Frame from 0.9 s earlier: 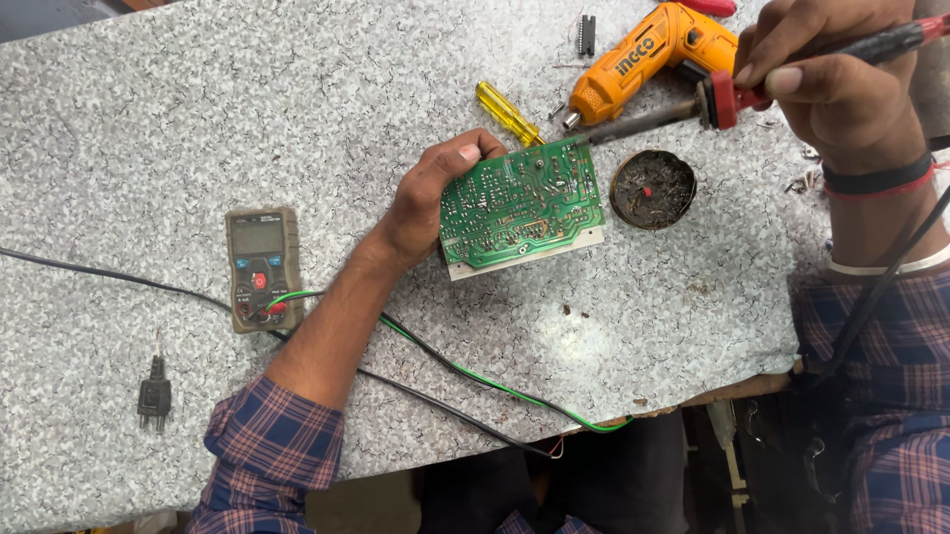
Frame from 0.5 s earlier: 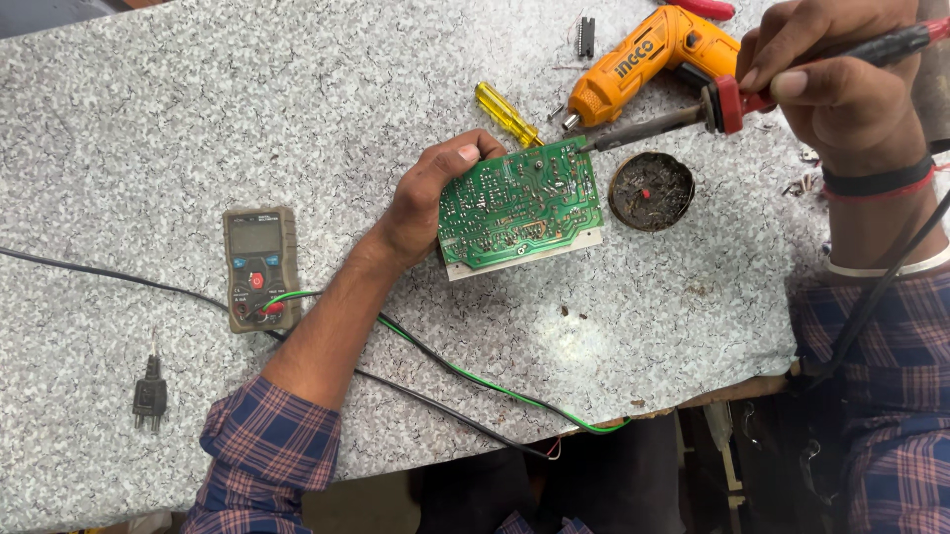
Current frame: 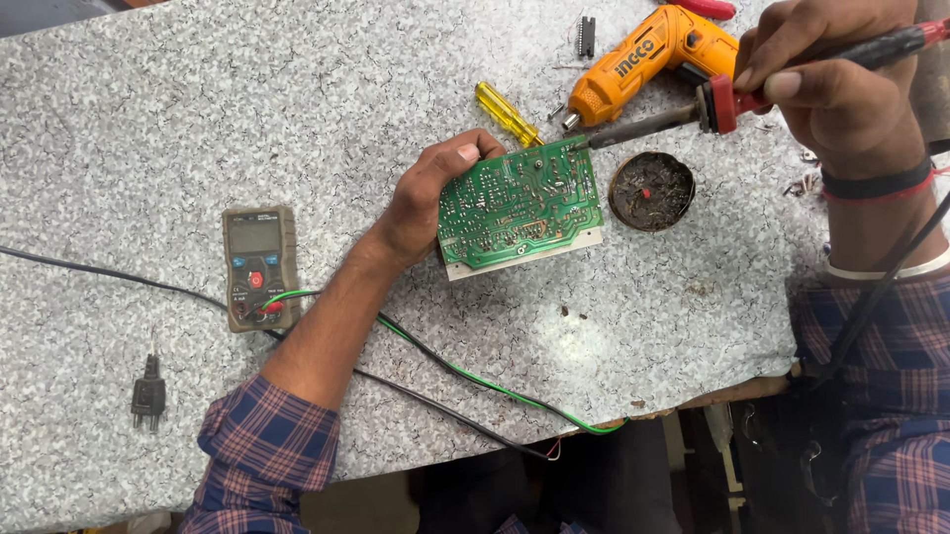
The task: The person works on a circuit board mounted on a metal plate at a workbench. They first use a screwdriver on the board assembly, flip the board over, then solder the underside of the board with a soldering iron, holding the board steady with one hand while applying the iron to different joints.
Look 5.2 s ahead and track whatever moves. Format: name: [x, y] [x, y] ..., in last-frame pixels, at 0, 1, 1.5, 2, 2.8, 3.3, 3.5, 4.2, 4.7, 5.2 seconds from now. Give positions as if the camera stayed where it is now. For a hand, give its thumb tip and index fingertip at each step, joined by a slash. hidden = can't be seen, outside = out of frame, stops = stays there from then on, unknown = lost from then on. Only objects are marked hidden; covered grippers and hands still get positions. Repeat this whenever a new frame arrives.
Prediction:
red-handled soldering iron: [730, 102] [728, 94] [715, 104] [718, 104] [724, 99] [749, 76] [734, 95] [728, 118] [721, 113] [738, 98]
right hand: [781, 88]/[757, 78] [782, 77]/[754, 73] [764, 90]/[743, 78] [763, 89]/[747, 84] [769, 89]/[754, 84] [804, 59]/[772, 64] [796, 74]/[764, 72] [780, 92]/[756, 95] [773, 83]/[750, 90] [793, 65]/[760, 78]

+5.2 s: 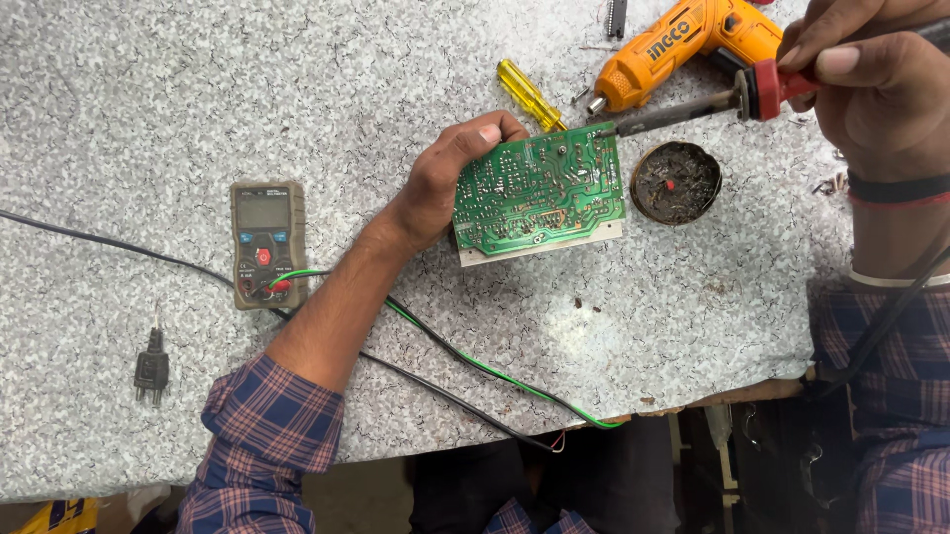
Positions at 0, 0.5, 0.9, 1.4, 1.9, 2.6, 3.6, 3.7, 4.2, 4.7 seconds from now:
red-handled soldering iron: [770, 89] [764, 79] [754, 67] [754, 66] [760, 70] [757, 67] [751, 66] [752, 66] [762, 73] [766, 57]
right hand: [833, 56]/[796, 69] [833, 33]/[790, 64] [810, 12]/[779, 57] [808, 6]/[779, 55] [821, 20]/[793, 56] [814, 16]/[788, 61] [799, 10]/[792, 55] [796, 11]/[786, 55] [779, 40]/[762, 39] [796, 15]/[778, 34]

